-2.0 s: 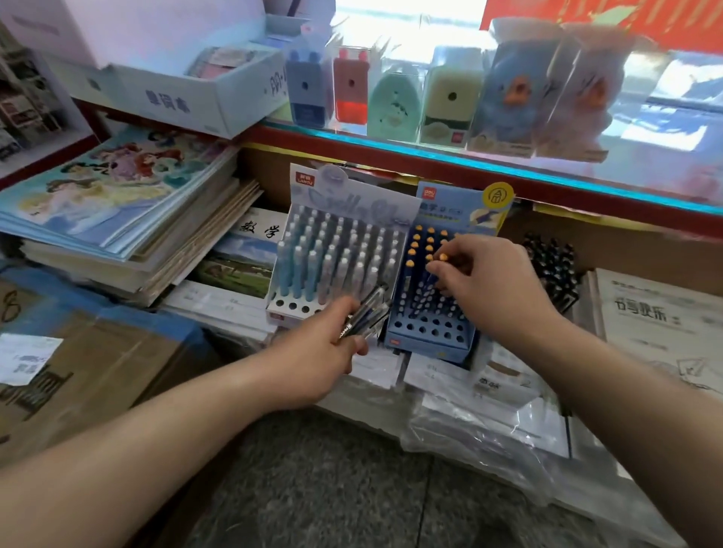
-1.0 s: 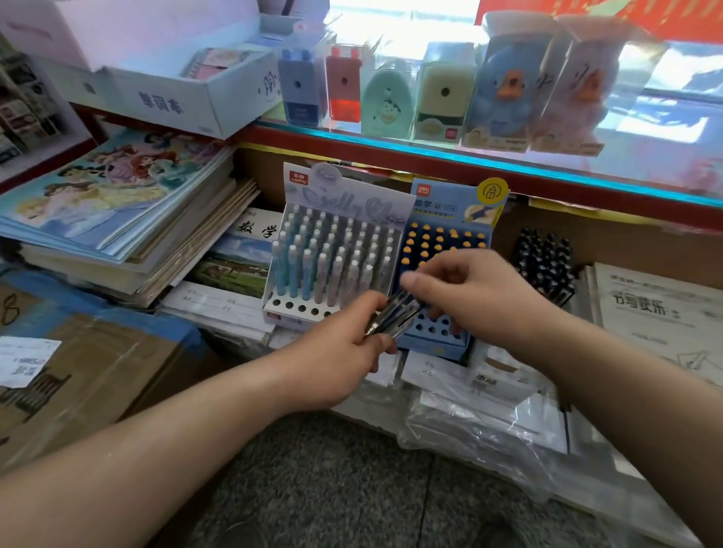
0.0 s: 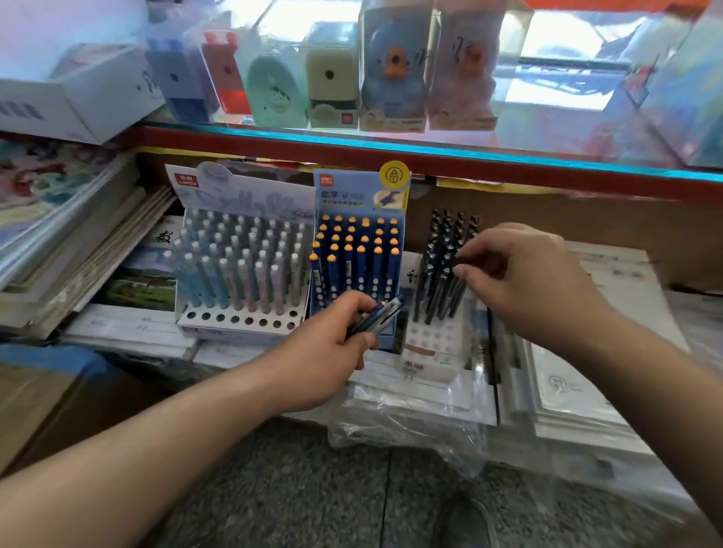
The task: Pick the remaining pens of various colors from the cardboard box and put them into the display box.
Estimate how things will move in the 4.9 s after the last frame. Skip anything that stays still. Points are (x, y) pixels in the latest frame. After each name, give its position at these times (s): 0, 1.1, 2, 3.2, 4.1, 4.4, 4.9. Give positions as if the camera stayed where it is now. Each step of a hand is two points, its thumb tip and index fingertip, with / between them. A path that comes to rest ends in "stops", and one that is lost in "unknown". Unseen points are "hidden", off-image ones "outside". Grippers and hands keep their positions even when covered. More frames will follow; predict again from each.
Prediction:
bunch of assorted pens: (374, 320) (376, 322) (350, 317) hidden hidden hidden hidden
black pen: (380, 318) (496, 277) hidden hidden hidden hidden hidden
pale grey pen with white end: (385, 313) (385, 322) (365, 313) (293, 278) (294, 286) stops
blue pen with orange end: (367, 320) (369, 323) (347, 315) (165, 334) (198, 329) (238, 328) (320, 275)
left hand: (376, 329)/(386, 314) (376, 332)/(391, 321) (352, 327)/(366, 313) (198, 335)/(208, 321) (227, 332)/(236, 312) (266, 334)/(262, 316) (276, 325)/(267, 313)
right hand: (455, 264)/(452, 255) (519, 241)/(526, 246) (369, 300)/(372, 291) (279, 251)/(286, 242) (278, 279)/(287, 251) (260, 327)/(269, 322) (344, 253)/(349, 257)

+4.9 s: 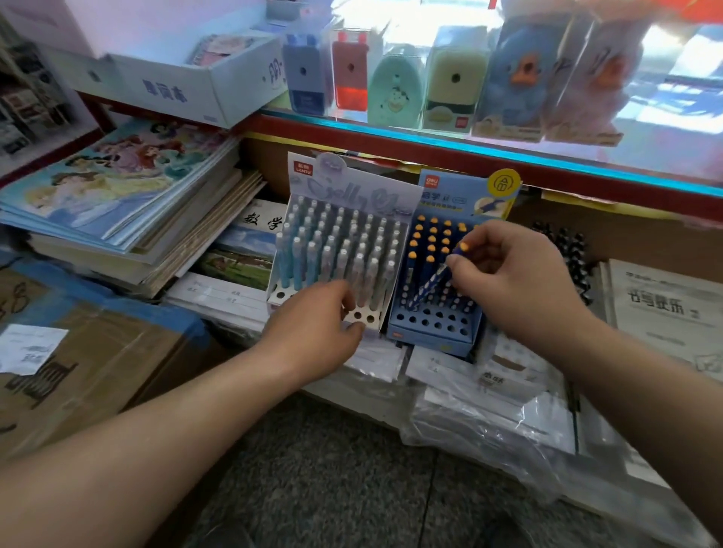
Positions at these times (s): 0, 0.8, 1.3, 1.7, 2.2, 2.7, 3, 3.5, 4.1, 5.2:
blue pen with orange end: (438, 275) (443, 276) (439, 273) (439, 277) (436, 281) (429, 303) hidden hidden hidden hidden
left hand: (366, 317)/(357, 303) (371, 322)/(362, 307) (374, 322)/(362, 305) (370, 322)/(360, 305) (359, 322)/(351, 304) (178, 359)/(159, 348) outside outside outside outside
right hand: (450, 256)/(457, 260) (443, 258)/(452, 253) (438, 251)/(443, 245) (438, 251)/(447, 249) (431, 265)/(442, 247) (220, 404)/(216, 380) (71, 495)/(76, 474) outside (11, 447)/(16, 436) (17, 432)/(22, 413)

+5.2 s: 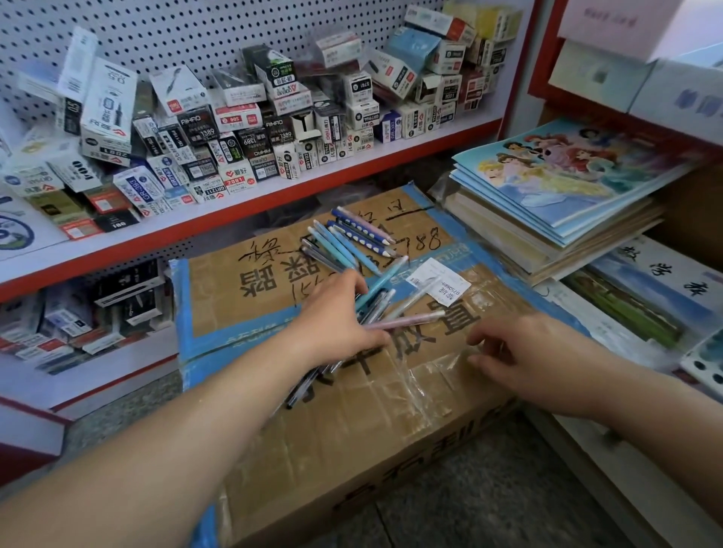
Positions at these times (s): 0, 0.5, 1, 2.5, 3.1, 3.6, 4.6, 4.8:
bunch of pastel and black pens: (364, 322) (390, 310) (403, 307) (579, 346) outside outside outside outside
pale green pen: (411, 301) (422, 305) (424, 302) (621, 342) outside outside outside outside
teal pen: (380, 284) (396, 299) (410, 296) (613, 290) outside outside outside outside
pink pen: (404, 321) (410, 319) (410, 318) (572, 316) outside outside outside outside
left hand: (395, 336)/(371, 291) (402, 332)/(390, 288) (400, 330)/(393, 304) (576, 358)/(559, 327) outside outside outside outside
right hand: (465, 355)/(457, 339) (453, 351)/(447, 335) (463, 348)/(460, 337) (645, 311)/(629, 307) outside outside outside outside

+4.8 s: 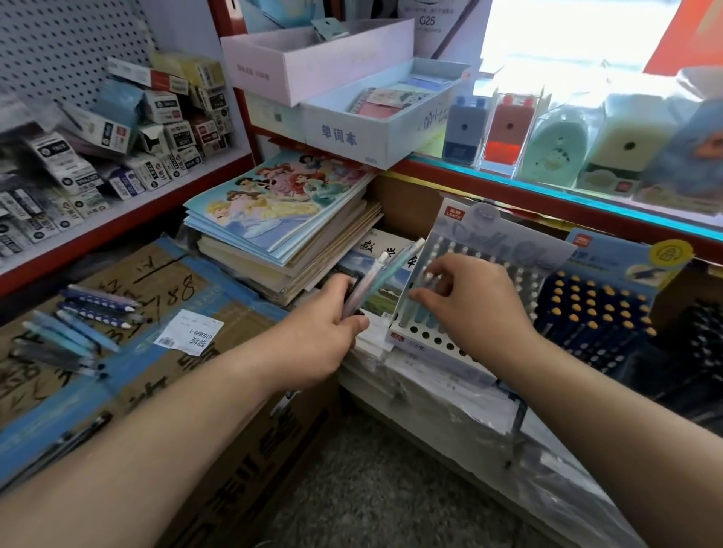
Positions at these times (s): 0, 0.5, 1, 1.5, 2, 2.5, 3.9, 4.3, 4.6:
bunch of pastel and black pens: (352, 298) (359, 304) (385, 317) (377, 319) (374, 319) (374, 319) (391, 329) stops
teal pen: (393, 267) (401, 274) (445, 278) (438, 296) (432, 298) (425, 310) stops
pink pen: (365, 284) (372, 290) (400, 302) (390, 307) (388, 308) (389, 307) (462, 301) (441, 310) (437, 317)
left hand: (371, 312)/(369, 301) (378, 318)/(375, 304) (405, 332)/(406, 317) (394, 334)/(389, 320) (392, 333)/(390, 316) (395, 334)/(392, 313) (407, 341)/(411, 320) stops
right hand: (409, 284)/(423, 275) (403, 289)/(419, 278) (473, 243)/(466, 253) (450, 277)/(445, 270) (443, 280)/(446, 265) (434, 285)/(430, 280) (467, 289)/(472, 279) (448, 299)/(447, 279) (445, 292)/(444, 287)

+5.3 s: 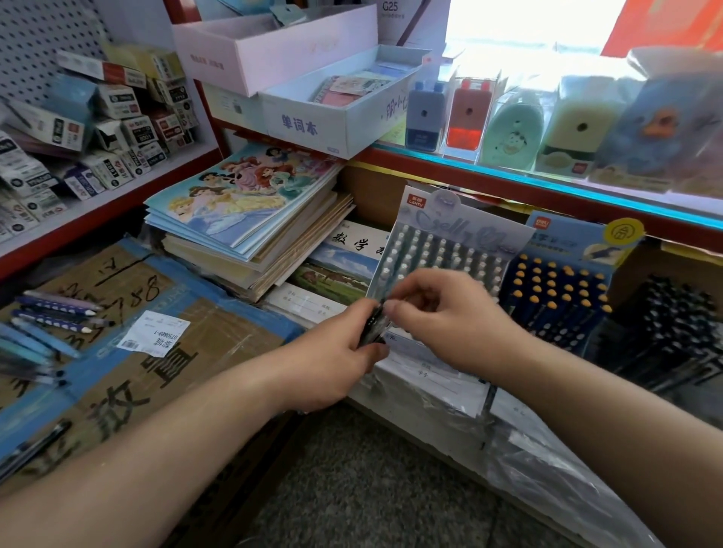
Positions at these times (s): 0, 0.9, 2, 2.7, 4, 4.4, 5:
bunch of pastel and black pens: (372, 325) (363, 323) (397, 335) hidden hidden hidden hidden
pale grey pen with white end: (381, 320) (432, 299) hidden (423, 310) stops
black pen: hidden (368, 317) (401, 330) (720, 390) (641, 371) hidden hidden
black pen: hidden hidden hidden (502, 359) (498, 362) (563, 390) (719, 386)
left hand: (397, 342)/(402, 314) (372, 342)/(386, 316) (398, 348)/(430, 320) (509, 362)/(537, 343) (502, 372)/(531, 339) (569, 401)/(575, 326) (581, 407)/(569, 364)
right hand: (386, 299)/(388, 298) (435, 275)/(444, 269) (409, 307)/(420, 319) outside (636, 349)/(642, 336) (578, 387)/(584, 393) outside

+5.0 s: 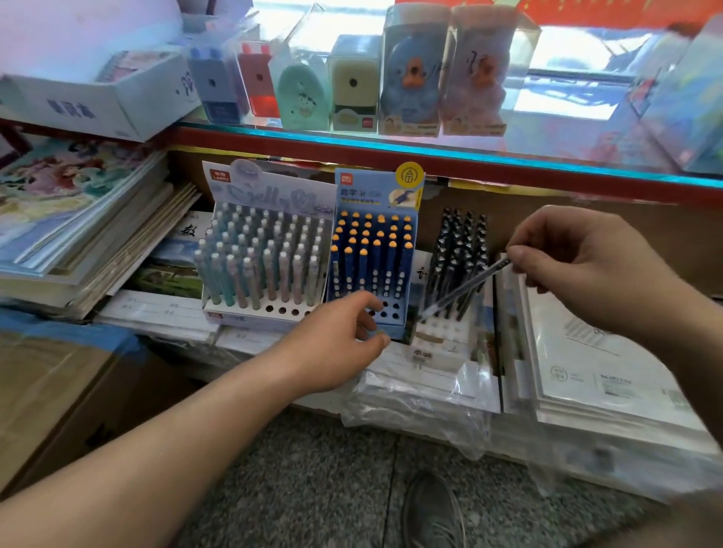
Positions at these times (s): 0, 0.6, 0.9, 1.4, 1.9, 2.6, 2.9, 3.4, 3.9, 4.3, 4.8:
black pen: (465, 287) (466, 290) (452, 295) hidden hidden hidden hidden hidden hidden hidden hidden
left hand: (391, 334)/(386, 301) (396, 326)/(392, 301) (386, 323)/(382, 296) (318, 321)/(316, 295) outside outside outside outside outside outside outside
right hand: (506, 253)/(507, 258) (480, 263)/(475, 257) (455, 275)/(454, 264) (380, 290)/(392, 283) outside outside outside outside outside outside outside

